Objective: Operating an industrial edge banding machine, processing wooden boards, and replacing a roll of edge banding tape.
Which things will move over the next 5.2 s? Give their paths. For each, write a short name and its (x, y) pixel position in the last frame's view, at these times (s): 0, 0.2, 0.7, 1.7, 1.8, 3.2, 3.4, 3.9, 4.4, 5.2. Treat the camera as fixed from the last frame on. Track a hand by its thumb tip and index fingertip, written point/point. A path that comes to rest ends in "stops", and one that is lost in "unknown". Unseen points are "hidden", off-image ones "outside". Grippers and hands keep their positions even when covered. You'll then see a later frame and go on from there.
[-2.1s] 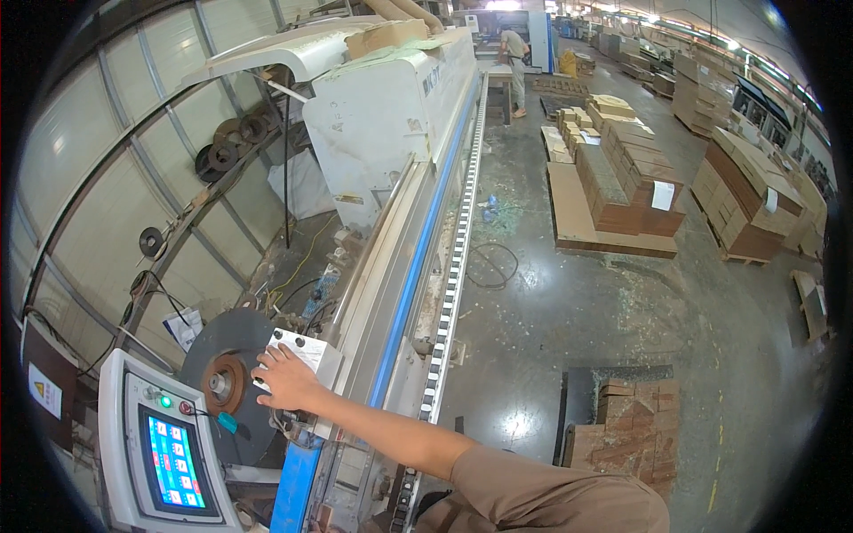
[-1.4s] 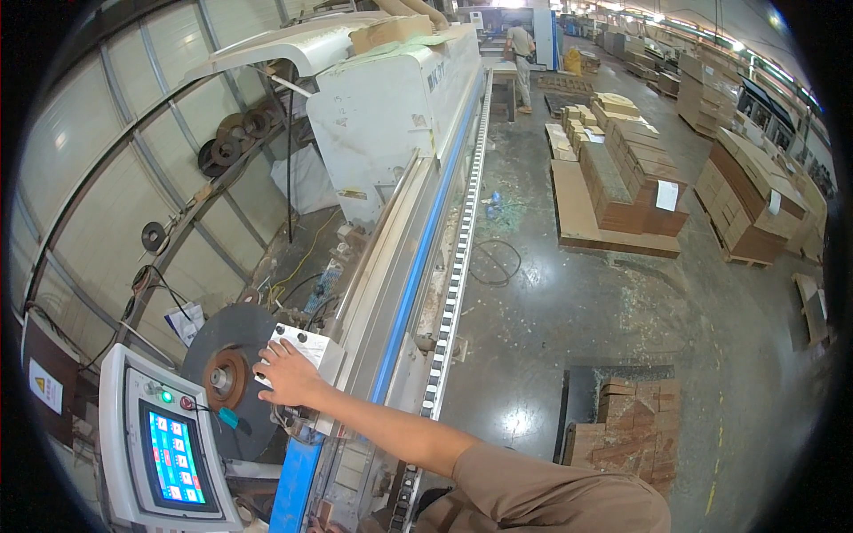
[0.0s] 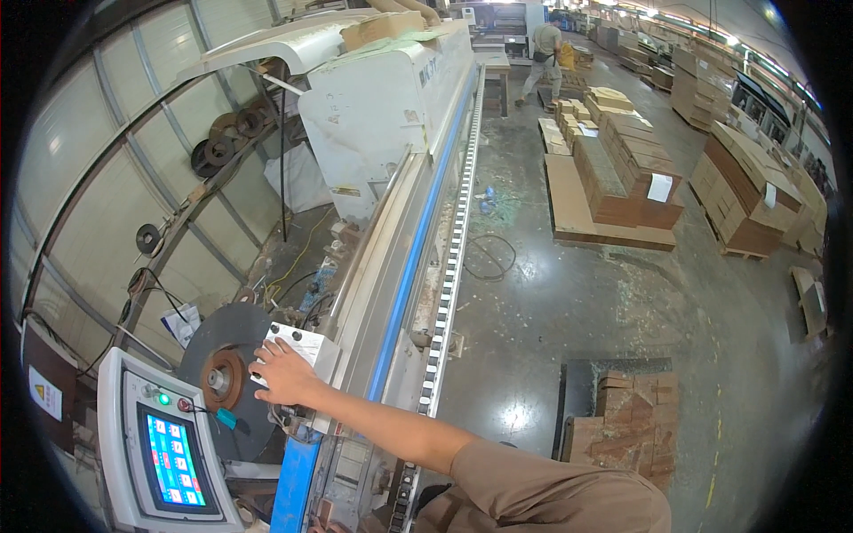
small brown wooden board: (324, 512) (324, 511) (322, 512) (323, 512) (323, 512) (322, 509) (322, 509) (332, 486) (337, 476) (342, 472)
left hand: (332, 523)/(317, 518) (331, 523)/(315, 519) (332, 523)/(316, 517) (331, 523)/(315, 518) (331, 523)/(314, 518) (329, 521)/(313, 516) (331, 522)/(314, 516) (342, 501)/(331, 488) (351, 491)/(339, 476) (351, 490)/(337, 471)

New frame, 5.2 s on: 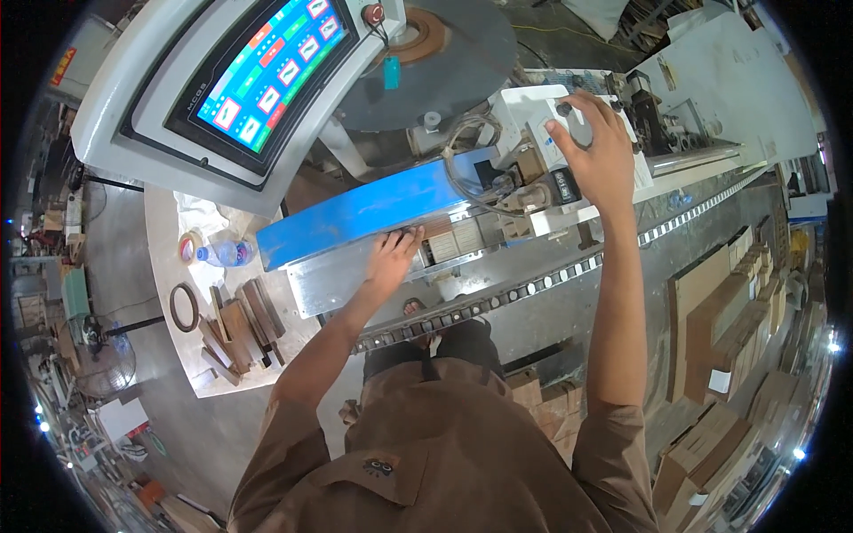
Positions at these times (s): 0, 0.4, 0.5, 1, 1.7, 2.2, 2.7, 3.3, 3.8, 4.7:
small brown wooden board: (422, 232) (444, 226) (450, 224) (482, 212) hidden hidden hidden hidden hidden hidden
left hand: (405, 253)/(421, 227) (425, 245)/(442, 220) (432, 243)/(448, 218) (469, 232)/(481, 214) (390, 228)/(387, 219) (337, 196)/(329, 198) stops

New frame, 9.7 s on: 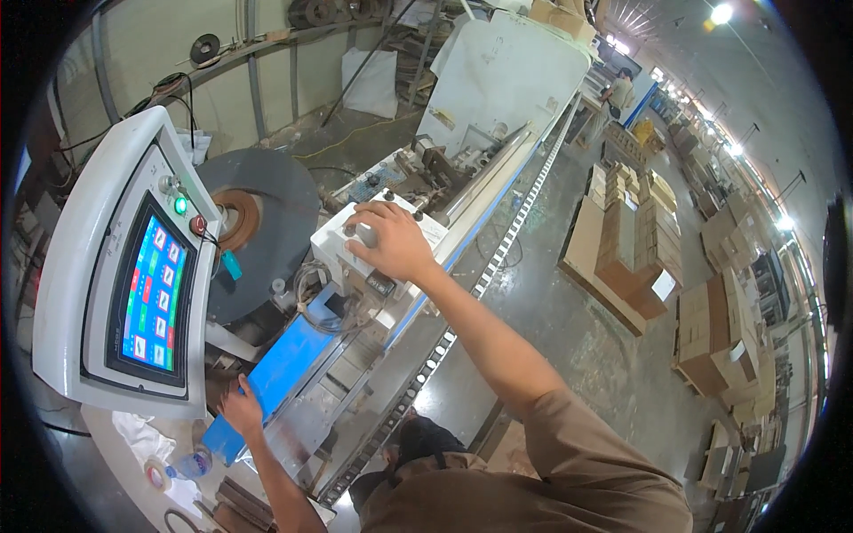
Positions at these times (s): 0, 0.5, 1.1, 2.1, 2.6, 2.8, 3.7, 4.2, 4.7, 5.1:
left hand: (241, 378)/(237, 383) (244, 379)/(242, 384) (249, 369)/(248, 375) (245, 375)/(242, 380) (244, 377)/(243, 383) (244, 377)/(243, 383) (280, 476)/(264, 468) outside outside outside
right hand: (352, 245)/(353, 225) (354, 249)/(357, 227) (369, 226)/(369, 207) (368, 228)/(363, 213) (363, 244)/(363, 224) (358, 248)/(362, 226) (360, 257)/(354, 234) (310, 407)/(297, 369) outside outside

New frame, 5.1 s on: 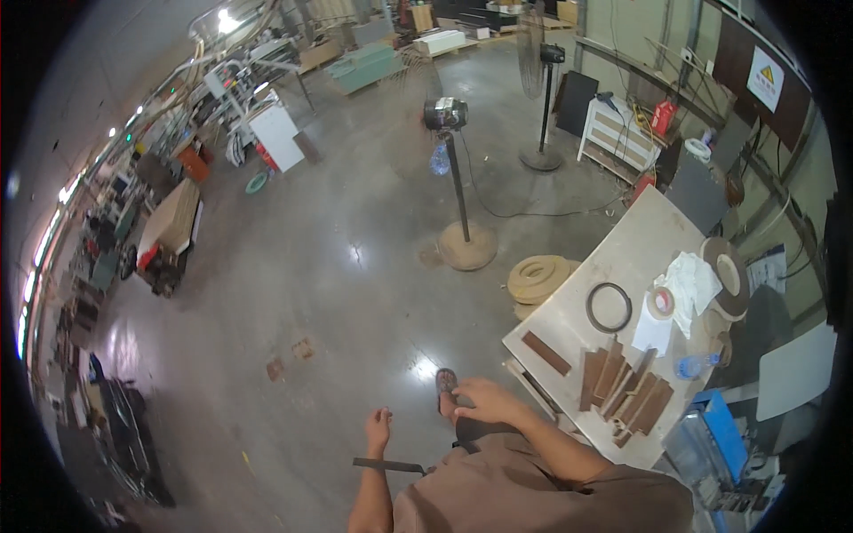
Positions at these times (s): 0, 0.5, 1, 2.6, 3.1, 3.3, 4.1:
left hand: (387, 411)/(390, 414) (331, 381)/(330, 384) (385, 299)/(386, 305) (492, 191)/(492, 194) (527, 176)/(524, 181) (522, 173)/(520, 176) (554, 197)/(552, 200)
right hand: (458, 413)/(456, 392) (419, 301)/(423, 287) (494, 278)/(502, 275) (564, 248)/(568, 255) (547, 232)/(549, 241) (556, 215)/(559, 224) (490, 261)/(486, 269)

